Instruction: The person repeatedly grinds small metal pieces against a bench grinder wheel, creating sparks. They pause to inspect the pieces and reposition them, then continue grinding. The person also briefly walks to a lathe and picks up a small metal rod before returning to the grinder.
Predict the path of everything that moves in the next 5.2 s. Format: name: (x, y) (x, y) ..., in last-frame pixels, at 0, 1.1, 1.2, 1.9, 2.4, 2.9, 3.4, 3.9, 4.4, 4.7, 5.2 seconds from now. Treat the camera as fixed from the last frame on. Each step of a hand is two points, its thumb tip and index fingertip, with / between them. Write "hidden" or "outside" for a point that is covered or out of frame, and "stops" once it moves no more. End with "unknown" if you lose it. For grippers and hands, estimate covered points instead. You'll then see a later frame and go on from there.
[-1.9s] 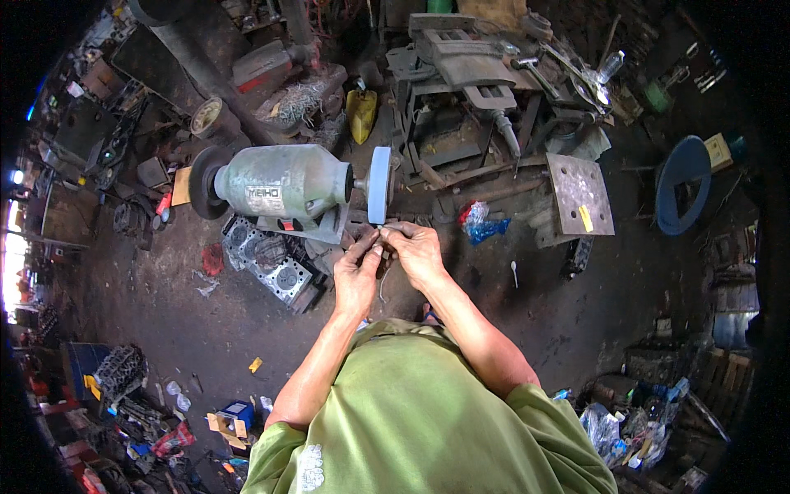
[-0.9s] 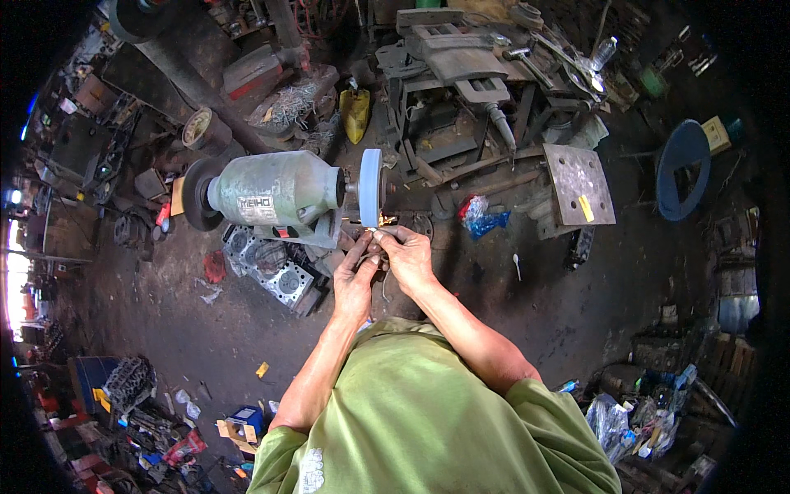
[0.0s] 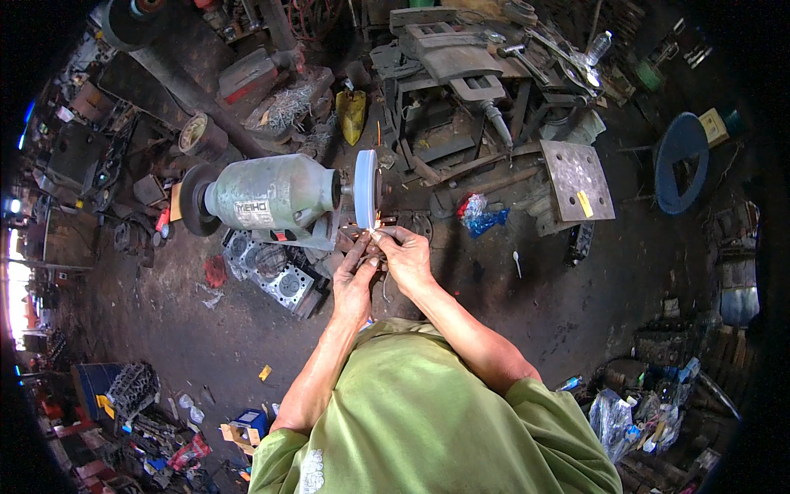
small metal rod piece: (372, 232) (369, 237) (369, 237) (377, 271) (174, 281) hidden hidden hidden (367, 274) (374, 256) (373, 242)
left hand: (375, 261)/(369, 236) (373, 264)/(368, 240) (373, 264)/(368, 239) (373, 275)/(374, 270) (194, 273)/(200, 278) (211, 142)/(213, 140) (187, 141)/(189, 133) (211, 347)/(214, 351) (361, 276)/(361, 275) (370, 256)/(372, 251) (368, 255)/(370, 246)
right hand: (377, 232)/(371, 233) (374, 238)/(369, 239) (374, 237)/(369, 239) (387, 277)/(381, 265) (421, 293)/(425, 288) (457, 364)/(460, 364) (452, 347)/(453, 348) (430, 283)/(430, 278) (376, 281)/(375, 274) (378, 259)/(376, 258) (377, 242)/(374, 241)

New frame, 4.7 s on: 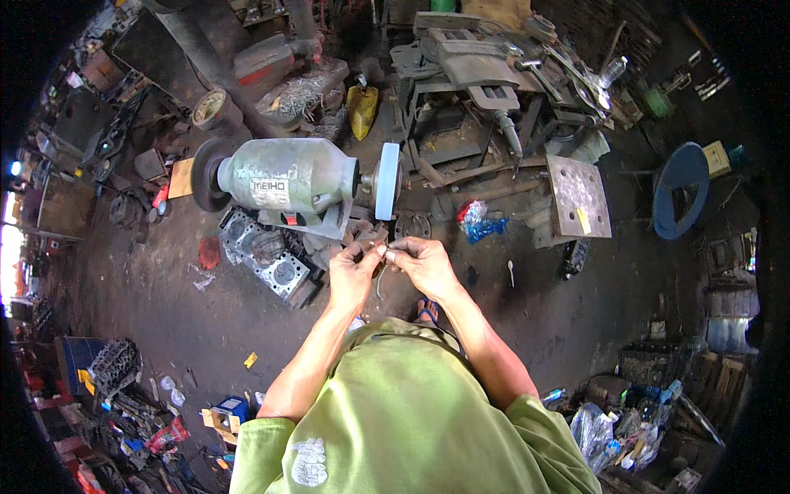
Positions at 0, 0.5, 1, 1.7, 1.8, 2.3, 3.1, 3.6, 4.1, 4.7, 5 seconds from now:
small metal rod piece: (384, 248) (384, 234) (384, 226) (382, 224) (382, 224) (382, 225) (383, 224) (380, 228) (372, 249) (263, 304) (166, 208)
left hand: (380, 248)/(382, 243) (378, 247)/(380, 239) (377, 241)/(379, 228) (378, 242)/(379, 227) (377, 242)/(378, 227) (378, 244)/(379, 226) (377, 246)/(378, 227) (373, 249)/(373, 232) (363, 257)/(366, 249) (276, 297)/(277, 296) (175, 203)/(177, 208)
right hand: (389, 252)/(386, 251) (388, 235)/(385, 234) (388, 228)/(386, 225) (386, 226)/(383, 224) (386, 227)/(383, 225) (387, 227)/(384, 227) (387, 225)/(383, 226) (384, 231)/(380, 229) (375, 253)/(371, 252) (368, 298)/(371, 292) (418, 314)/(421, 311)

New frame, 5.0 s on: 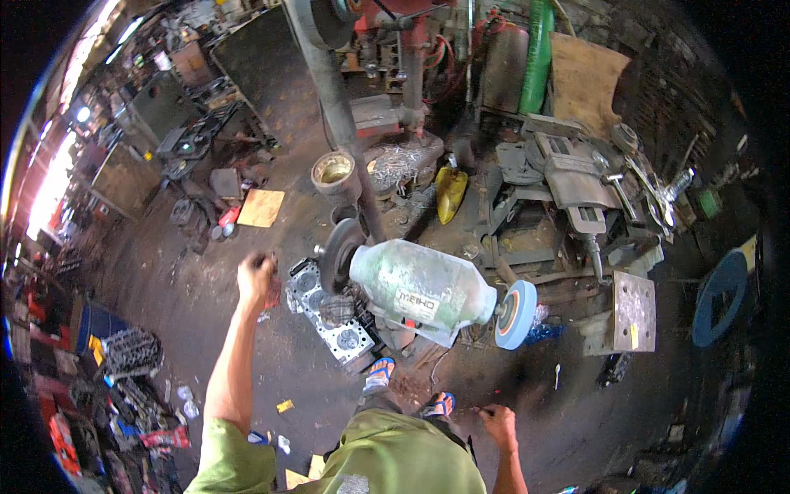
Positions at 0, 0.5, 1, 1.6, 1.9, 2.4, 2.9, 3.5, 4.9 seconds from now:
small metal rod piece: (263, 258) hidden hidden (450, 370) (481, 362) (487, 347) (491, 340) stops
left hand: (275, 257)/(275, 262) (333, 177)/(332, 174) (281, 162)/(282, 155) (444, 366)/(443, 366) (481, 360)/(480, 359) (474, 353)/(481, 344) (477, 347)/(486, 339) stops
right hand: (483, 413)/(486, 410) (468, 447)/(466, 447) (469, 412)/(472, 410) (454, 378)/(455, 372) (480, 370)/(478, 365) (493, 350)/(489, 345) (493, 343)/(489, 339) stops

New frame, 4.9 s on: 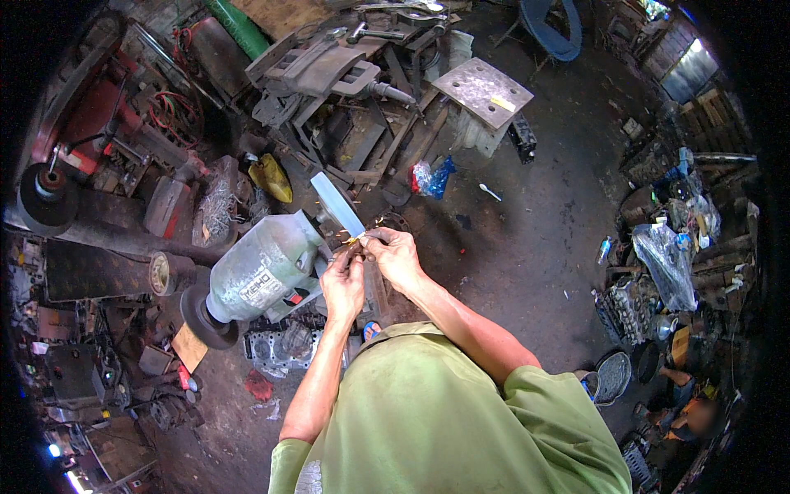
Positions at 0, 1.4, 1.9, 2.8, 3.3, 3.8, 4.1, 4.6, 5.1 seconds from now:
small metal rod piece: (360, 241) (362, 239) (366, 278) hidden hidden hidden hidden (379, 288) (376, 256)
left hand: (355, 258)/(357, 245) (358, 257)/(358, 245) (368, 283)/(369, 277) (169, 272)/(168, 268) (171, 270)/(172, 264) (214, 403)/(221, 409) (300, 386)/(303, 389) (375, 287)/(376, 285) (372, 264)/(372, 255)
right hand: (363, 239)/(360, 239) (364, 237)/(361, 238) (371, 281)/(377, 276) (455, 315)/(460, 318) (453, 319)/(456, 322) (416, 290)/(415, 285) (382, 306)/(380, 298) (384, 292)/(383, 289) (381, 258)/(378, 259)

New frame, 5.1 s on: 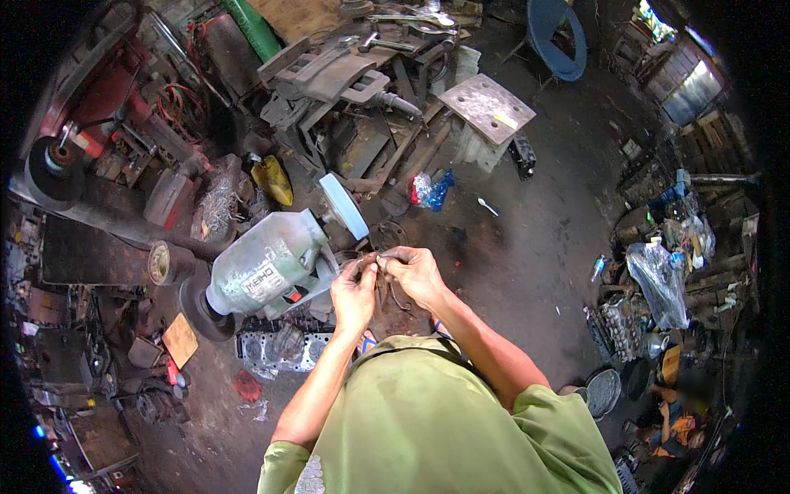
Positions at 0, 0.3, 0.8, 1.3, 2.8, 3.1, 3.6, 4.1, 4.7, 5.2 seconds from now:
small metal rod piece: (377, 259) (367, 249) (364, 243) stops
left hand: (372, 267)/(372, 258) (364, 268)/(363, 254) (361, 263)/(360, 247) stops
right hand: (381, 261)/(378, 262) (372, 249)/(366, 248) (368, 244)/(363, 244) stops

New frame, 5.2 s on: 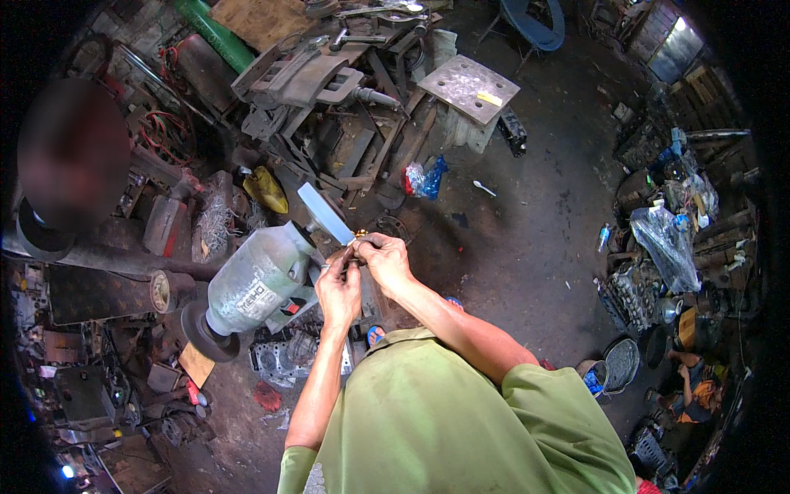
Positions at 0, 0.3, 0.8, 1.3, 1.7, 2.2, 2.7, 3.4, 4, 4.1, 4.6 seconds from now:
small metal rod piece: (352, 245) (351, 245) (353, 244) (363, 264) (363, 272) (368, 278) (364, 279) (251, 388) hidden hidden hidden
left hand: (352, 264)/(349, 248) (349, 265)/(347, 250) (353, 264)/(350, 247) (358, 270)/(361, 265) (360, 277)/(357, 271) (367, 285)/(361, 279) (364, 288)/(362, 282) (257, 376)/(261, 376) (175, 281)/(173, 273) (178, 278)/(176, 271) (155, 294)/(156, 290)
right hand: (357, 243)/(352, 243) (355, 245)/(350, 245) (357, 242)/(352, 243) (367, 266)/(363, 266) (368, 274)/(364, 274) (372, 281)/(364, 279) (372, 284)/(367, 280) (395, 309)/(399, 299) (416, 321)/(422, 319) (416, 324)/(421, 320) (413, 313)/(416, 308)

